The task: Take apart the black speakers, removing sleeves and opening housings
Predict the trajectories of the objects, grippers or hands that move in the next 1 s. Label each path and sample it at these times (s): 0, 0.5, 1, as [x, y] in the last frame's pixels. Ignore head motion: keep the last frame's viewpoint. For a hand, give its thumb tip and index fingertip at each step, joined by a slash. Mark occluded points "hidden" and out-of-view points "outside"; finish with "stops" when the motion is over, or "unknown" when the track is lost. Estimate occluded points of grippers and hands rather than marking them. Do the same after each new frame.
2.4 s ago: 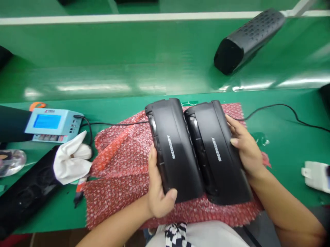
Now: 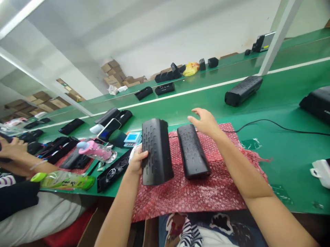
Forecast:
black speaker: [156, 152] [155, 156] [151, 158]
black speaker: [193, 152] [193, 152] [183, 154]
left hand: [151, 153]/[152, 144] [160, 144]/[151, 135] [180, 144]/[161, 125]
right hand: [187, 119]/[189, 114] [185, 131]/[188, 131] [183, 128]/[183, 112]

